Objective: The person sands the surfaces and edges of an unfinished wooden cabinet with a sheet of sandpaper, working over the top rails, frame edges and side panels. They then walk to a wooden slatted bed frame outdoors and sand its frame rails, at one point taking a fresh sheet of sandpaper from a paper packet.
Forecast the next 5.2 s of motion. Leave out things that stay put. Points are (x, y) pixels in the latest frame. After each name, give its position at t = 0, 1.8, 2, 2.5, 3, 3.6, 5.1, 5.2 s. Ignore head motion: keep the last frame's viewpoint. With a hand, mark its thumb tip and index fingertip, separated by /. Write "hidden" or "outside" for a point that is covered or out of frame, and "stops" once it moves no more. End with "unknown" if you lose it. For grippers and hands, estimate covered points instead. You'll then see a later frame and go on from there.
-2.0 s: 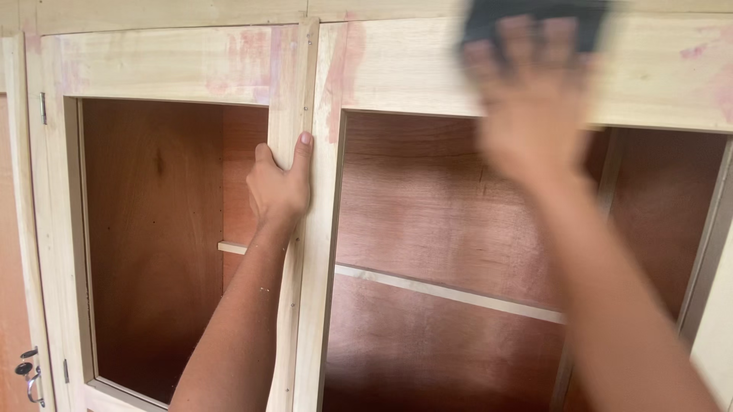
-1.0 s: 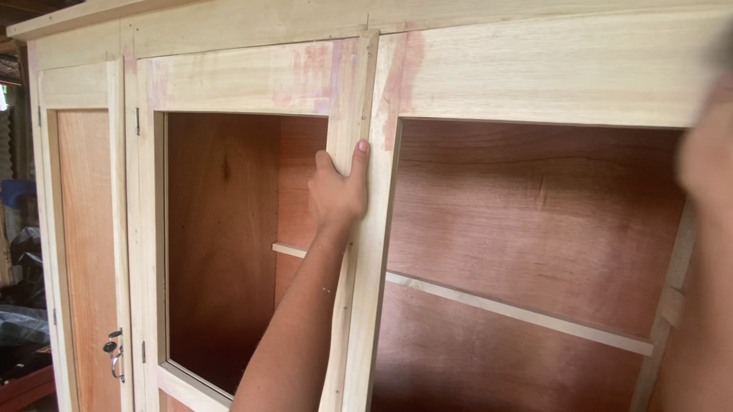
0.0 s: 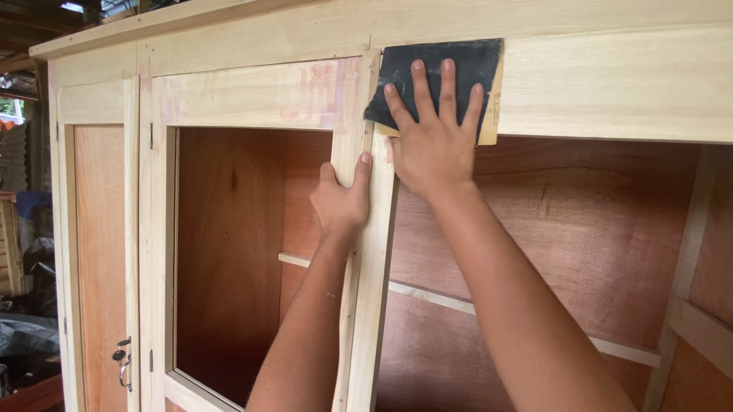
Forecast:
folded black sandpaper sheet: (436, 89) (624, 69) (430, 91) (373, 266) (363, 302) (362, 246) (341, 319) (310, 266)
left hand: (368, 155)/(345, 171) (365, 154)/(344, 173) (366, 156)/(346, 171) (351, 235)/(328, 226) (318, 238)/(322, 224) (309, 241)/(318, 229) (323, 297)/(329, 294) (280, 251)/(286, 251)
right hand: (407, 124)/(402, 76) (521, 116)/(531, 62) (391, 126)/(389, 83) (354, 275)/(375, 237) (344, 306)/(370, 264) (342, 265)/(370, 226) (376, 293)/(362, 288) (385, 269)/(368, 264)

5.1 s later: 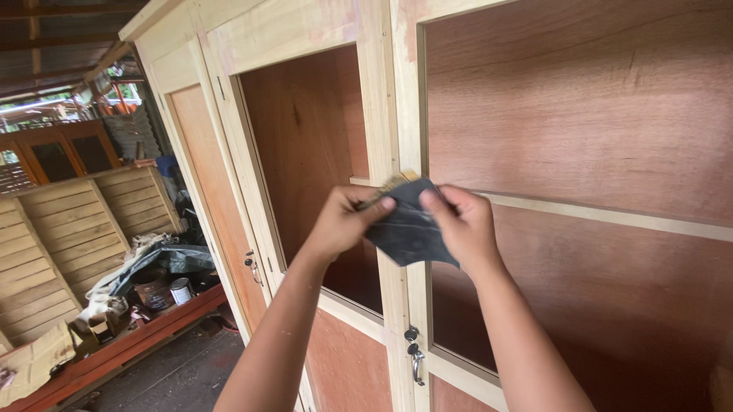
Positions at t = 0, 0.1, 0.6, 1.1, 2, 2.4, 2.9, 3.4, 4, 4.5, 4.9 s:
folded black sandpaper sheet: (410, 221) (373, 176) (386, 135) (366, 59) outside outside (378, 182) (379, 133) (388, 125) (400, 152) (387, 265)
left hand: (390, 203)/(396, 200) (342, 166)/(349, 166) (412, 167)/(405, 124) (392, 108)/(385, 56) (392, 23)/outside (394, 24)/outside (396, 216)/(394, 170) (398, 185)/(396, 137) (413, 184)/(406, 138) (416, 208)/(417, 166) (412, 288)/(399, 255)
right hand: (440, 193)/(428, 191) (448, 169)/(431, 169) (426, 163)/(411, 176) (424, 176)/(410, 193) (423, 181)/(410, 194) (421, 183)/(411, 198) (446, 184)/(423, 187) (442, 204)/(425, 207) (433, 247)/(415, 249) (447, 224)/(430, 226) (455, 231)/(439, 234)

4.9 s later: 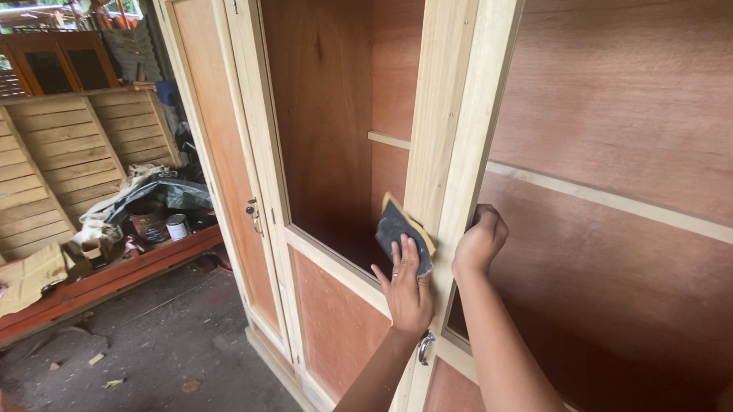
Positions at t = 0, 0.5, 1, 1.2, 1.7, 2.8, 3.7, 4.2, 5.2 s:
folded black sandpaper sheet: (405, 235) (424, 42) (422, 146) (439, 8) (418, 86) (410, 115) (429, 188) (446, 22) (425, 222)
left hand: (428, 263)/(420, 226) (451, 98)/(450, 47) (450, 182)/(448, 131) (473, 46)/outside (452, 121)/(445, 69) (436, 160)/(434, 109) (454, 216)/(457, 164) (479, 73)/(483, 8) (445, 250)/(449, 207)
right hand: (487, 208)/(468, 209) (491, 209)/(473, 214) (508, 213)/(488, 214) (505, 212)/(486, 215) (487, 199)/(468, 196) (466, 198)/(461, 198) (504, 208)/(493, 205) (499, 209)/(488, 213) (493, 204)/(488, 208)

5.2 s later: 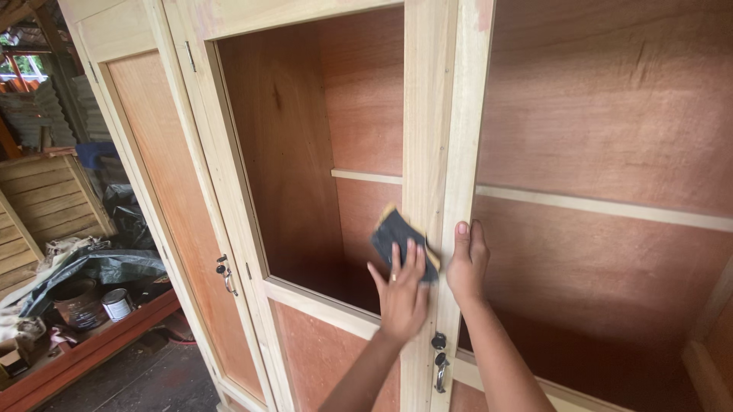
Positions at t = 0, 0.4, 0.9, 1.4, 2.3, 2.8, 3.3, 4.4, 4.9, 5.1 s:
folded black sandpaper sheet: (404, 246) (401, 97) (390, 329) (335, 375) (317, 311) (329, 322) (324, 324) (412, 364) (408, 365) (373, 348)
left hand: (427, 268)/(423, 228) (431, 143)/(427, 91) (408, 358)/(411, 320) (318, 359)/(320, 363) (276, 340)/(283, 330) (286, 258)/(266, 234) (294, 250)/(279, 224) (291, 248)/(276, 223) stops
right hand: (462, 219)/(456, 224) (461, 216)/(455, 225) (474, 215)/(468, 216) (341, 360)/(349, 328) (301, 319)/(301, 292) (307, 323)/(312, 302) (302, 324)/(308, 303) (375, 342)/(387, 319) (375, 348)/(380, 325) (345, 332)/(361, 311)

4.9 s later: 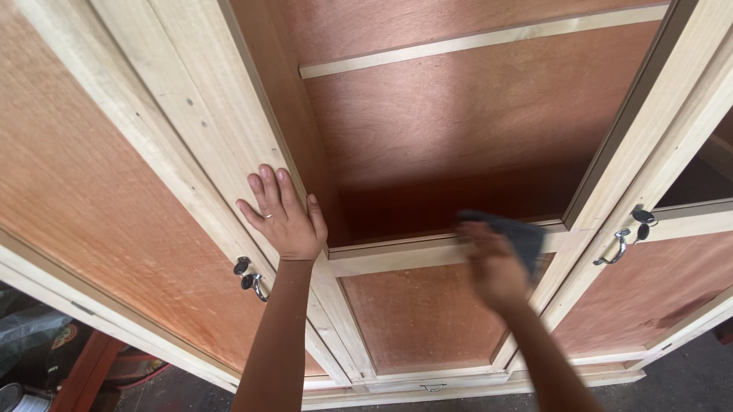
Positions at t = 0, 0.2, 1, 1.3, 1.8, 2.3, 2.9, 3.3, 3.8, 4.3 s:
folded black sandpaper sheet: (504, 243) (451, 248) (374, 253) (443, 245) (397, 249) (398, 251) (511, 234) (511, 238) (512, 237) (486, 232)
left hand: (309, 183)/(275, 154) (308, 184)/(274, 154) (313, 183)/(283, 152) (314, 183)/(288, 152) (317, 185)/(288, 153) (321, 202)/(290, 161) (451, 208)/(456, 200) (455, 230)/(440, 230) (443, 237)/(432, 217) (440, 237)/(428, 213)
right hand: (455, 247)/(444, 222) (410, 249)/(411, 220) (339, 271)/(335, 243) (415, 257)/(401, 231) (378, 259)/(369, 238) (371, 266)/(360, 244) (489, 260)/(497, 222) (501, 241)/(511, 219) (508, 238)/(506, 227) (489, 241)/(495, 228)

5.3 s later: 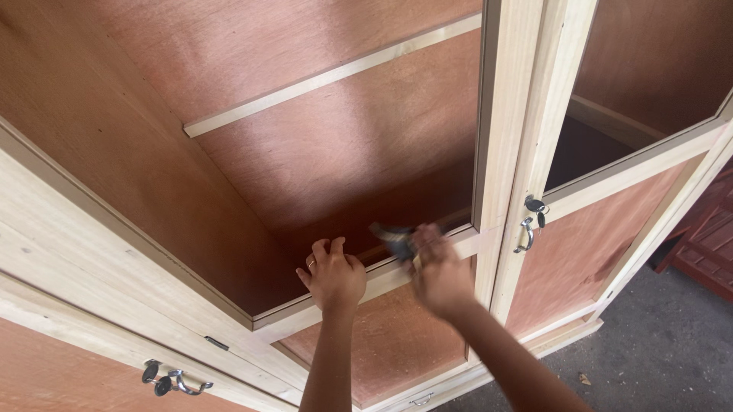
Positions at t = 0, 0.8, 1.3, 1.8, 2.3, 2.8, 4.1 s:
folded black sandpaper sheet: (404, 241) (428, 230) (390, 264) (439, 242) (435, 234) (387, 265) (17, 152)
left hand: (345, 260)/(338, 242) (343, 262)/(338, 245) (340, 257)/(343, 238) (282, 281)/(285, 271) (285, 281)/(290, 274) (284, 272)/(272, 253) outside
right hand: (417, 258)/(426, 228) (439, 247)/(450, 228) (411, 262)/(418, 236) (425, 263)/(433, 233) (445, 249)/(453, 228) (405, 280)/(403, 249) (25, 216)/(31, 150)

